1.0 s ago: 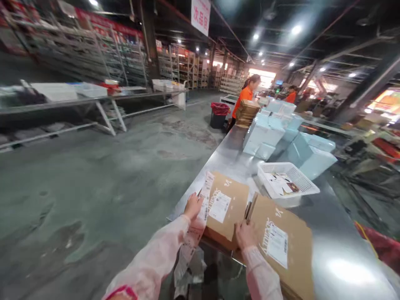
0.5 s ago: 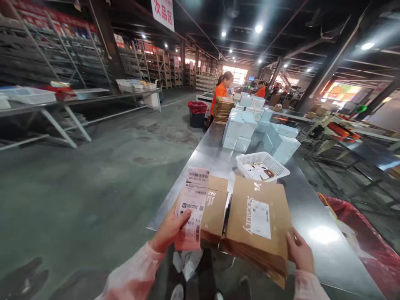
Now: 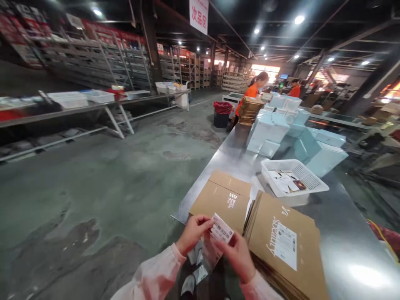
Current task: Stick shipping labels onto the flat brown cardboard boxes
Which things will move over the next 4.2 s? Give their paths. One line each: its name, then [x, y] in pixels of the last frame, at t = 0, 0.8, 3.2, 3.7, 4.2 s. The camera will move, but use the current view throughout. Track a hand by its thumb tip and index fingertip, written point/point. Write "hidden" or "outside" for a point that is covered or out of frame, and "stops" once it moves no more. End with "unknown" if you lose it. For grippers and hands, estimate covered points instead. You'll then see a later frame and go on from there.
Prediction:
strip of white shipping labels: [214, 242] [201, 247] [236, 262] [211, 233] [195, 226]
white shipping label: [221, 231] [218, 205] [300, 242] stops
white shipping label: hidden hidden [236, 253] [219, 208] [221, 204]
left hand: [215, 221]/[213, 224] [194, 260]/[200, 263] [236, 244]/[231, 248] [215, 240]/[217, 236] [194, 220]/[199, 227]
right hand: [215, 238]/[213, 229] [215, 194]/[224, 184] [239, 246]/[234, 244] [223, 197]/[225, 198] [206, 226]/[204, 212]

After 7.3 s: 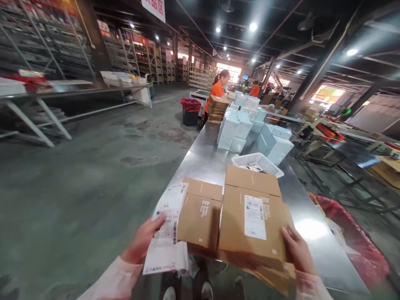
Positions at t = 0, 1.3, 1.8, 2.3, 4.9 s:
strip of white shipping labels: [166, 227] [171, 270] [175, 245] [178, 218] hidden
flat brown cardboard box: [200, 214] [200, 214] [201, 210] [260, 213] hidden
flat brown cardboard box: hidden hidden hidden [200, 214] [264, 220]
white shipping label: [254, 217] [262, 224] [262, 224] hidden hidden
white shipping label: hidden [190, 214] [191, 214] [258, 219] hidden
left hand: [170, 214]/[173, 212] [164, 297]/[171, 294] unknown
right hand: [284, 228]/[287, 224] [186, 199]/[195, 188] [212, 225]/[220, 219] [285, 233]/[291, 225] [277, 227]/[288, 223]

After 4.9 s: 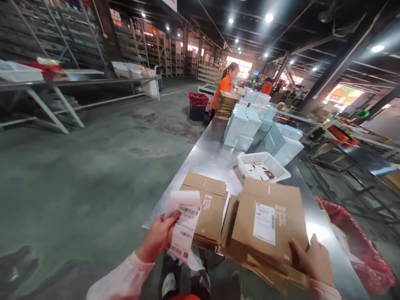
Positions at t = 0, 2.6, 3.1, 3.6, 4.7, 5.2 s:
strip of white shipping labels: hidden [166, 244] [176, 216] [182, 225] [173, 260] [181, 212]
flat brown cardboard box: [270, 221] [260, 219] [260, 219] hidden hidden hidden
flat brown cardboard box: [204, 207] [204, 207] [202, 206] [270, 227] [260, 211] [260, 211]
white shipping label: hidden [198, 202] [193, 206] [269, 233] [266, 223] [266, 223]
right hand: [283, 229]/[295, 225] [179, 218]/[177, 206] [210, 221]/[213, 217] [278, 237]/[288, 230] [189, 201]/[195, 189] [214, 221]/[220, 219]

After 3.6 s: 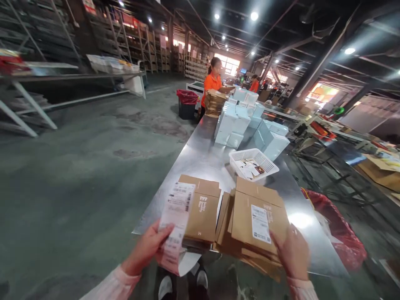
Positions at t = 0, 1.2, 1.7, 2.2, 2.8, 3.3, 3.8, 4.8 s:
strip of white shipping labels: [176, 225] [168, 261] [174, 212] [176, 211] [182, 232] [181, 243] [160, 232] [165, 229]
flat brown cardboard box: [261, 218] [251, 205] [251, 205] hidden hidden hidden hidden hidden
flat brown cardboard box: [200, 208] [200, 208] [198, 205] [252, 203] [261, 211] stops
white shipping label: [261, 224] [258, 215] [258, 215] hidden hidden hidden hidden hidden
white shipping label: hidden [191, 207] [192, 206] [249, 204] [260, 216] stops
white shipping label: hidden hidden hidden hidden [185, 225] [189, 209] stops
left hand: [176, 225]/[179, 225] [164, 274]/[170, 274] [176, 203]/[174, 204] [179, 205]/[180, 206] [180, 219]/[177, 226] [182, 248]/[185, 249] [160, 221]/[165, 226] unknown
right hand: [269, 227]/[278, 220] [182, 201]/[188, 189] [208, 219]/[214, 216] [278, 223]/[283, 216] [182, 224]/[185, 221] [192, 191]/[197, 189] [180, 242]/[181, 225] [208, 216]/[215, 211]

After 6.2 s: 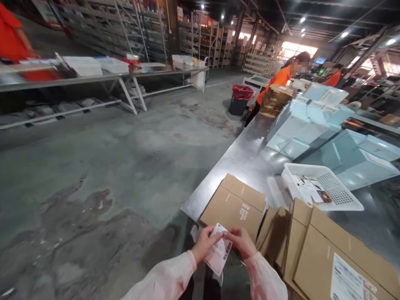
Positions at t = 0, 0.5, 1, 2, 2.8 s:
strip of white shipping labels: [218, 249] [220, 243] [213, 223] [235, 226] [218, 255]
white shipping label: [219, 239] [229, 218] [335, 282] stops
left hand: [224, 232]/[221, 235] [220, 246]/[218, 247] [209, 218]/[209, 226] [231, 230]/[231, 232] [226, 240]/[222, 241]
right hand: [222, 232]/[222, 234] [235, 204]/[240, 203] [216, 244]/[212, 233] outside [223, 239]/[225, 238]

